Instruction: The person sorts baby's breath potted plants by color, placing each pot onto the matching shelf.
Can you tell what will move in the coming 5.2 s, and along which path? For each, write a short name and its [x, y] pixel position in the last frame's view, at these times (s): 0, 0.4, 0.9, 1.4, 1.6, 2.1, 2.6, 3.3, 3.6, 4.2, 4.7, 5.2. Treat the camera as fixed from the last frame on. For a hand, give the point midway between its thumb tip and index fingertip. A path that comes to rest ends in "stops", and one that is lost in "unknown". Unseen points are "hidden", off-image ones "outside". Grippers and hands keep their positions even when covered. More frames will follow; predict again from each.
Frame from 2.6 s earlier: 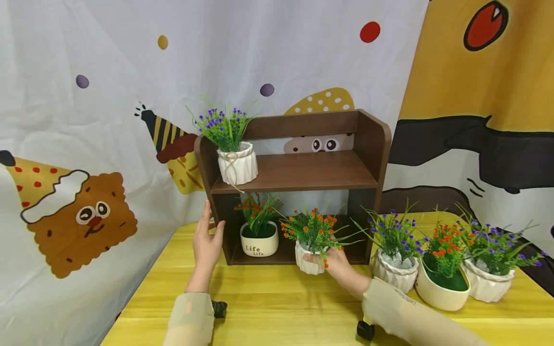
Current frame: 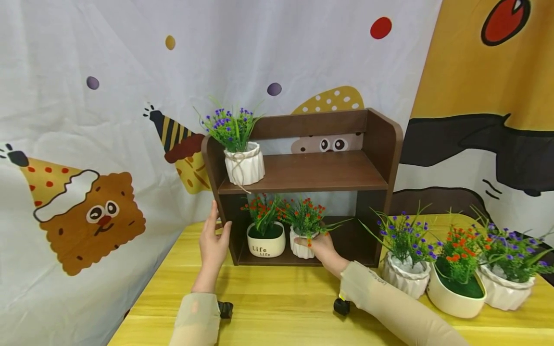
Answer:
right hand: [307, 227] [306, 227] [318, 243] [342, 273] [363, 284] [411, 293] [427, 282] [424, 273] [421, 275] [400, 259] stops

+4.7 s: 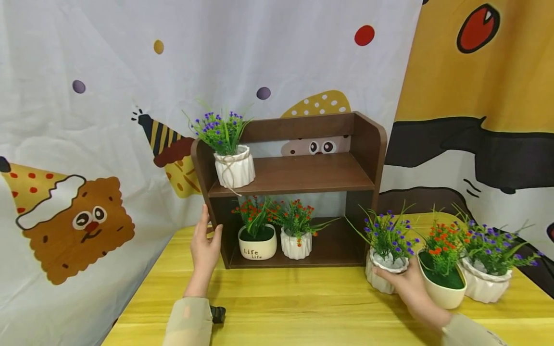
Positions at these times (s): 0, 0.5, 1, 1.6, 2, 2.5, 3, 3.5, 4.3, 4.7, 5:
purple flowers in ribbed white pot: [388, 257] [388, 257] [383, 256] [370, 260] [364, 263] [350, 257] [335, 251] [319, 238] [314, 207] [314, 185] [308, 166]
right hand: [385, 255] [385, 255] [383, 258] [372, 270] [367, 278] [353, 272] [338, 264] [321, 252] [317, 224] [314, 198] [316, 175]

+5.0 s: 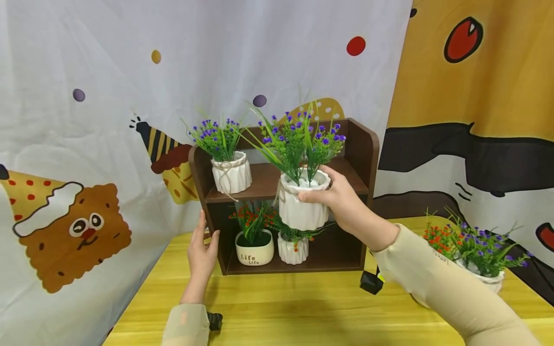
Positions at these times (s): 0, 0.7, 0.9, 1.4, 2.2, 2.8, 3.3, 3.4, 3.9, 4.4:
purple flowers in ribbed white pot: [303, 170] [287, 142] [286, 136] [285, 130] [280, 141] [276, 148] stops
right hand: [311, 179] [293, 147] [292, 141] [290, 135] [283, 146] [279, 152] [278, 153] [278, 153] [278, 154] [295, 156]

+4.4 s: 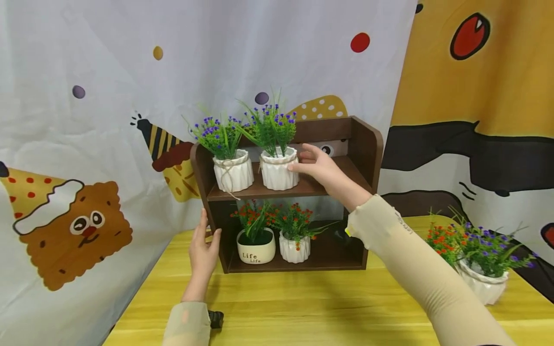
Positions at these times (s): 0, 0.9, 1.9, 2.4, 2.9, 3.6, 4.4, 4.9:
orange flowers in oval cream Life pot: [444, 247] [444, 247] [444, 247] [444, 247] [444, 247] [423, 262] stops
right hand: [298, 154] [413, 180] [515, 256] [488, 286] unknown

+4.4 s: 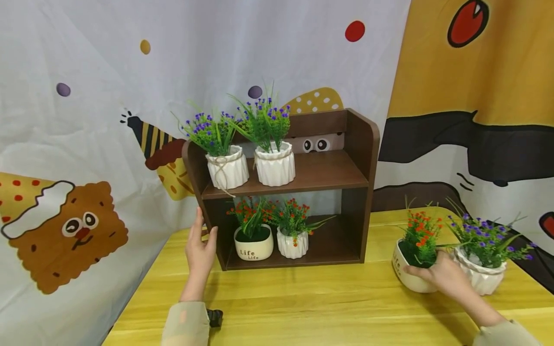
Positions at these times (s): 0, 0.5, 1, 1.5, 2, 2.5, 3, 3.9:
orange flowers in oval cream Life pot: [416, 255] [417, 255] [415, 255] [410, 246] [405, 243] [393, 246] [374, 253] [350, 250]
right hand: [425, 261] [424, 263] [419, 257] [408, 253] [404, 250] [394, 258] [374, 263] [347, 255]

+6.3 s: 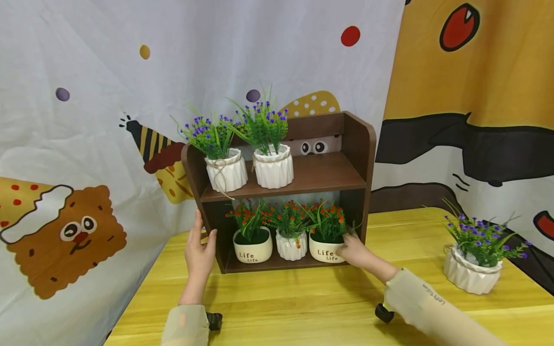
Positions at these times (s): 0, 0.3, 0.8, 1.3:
right hand: [335, 247] [345, 240] [344, 236] [345, 235]

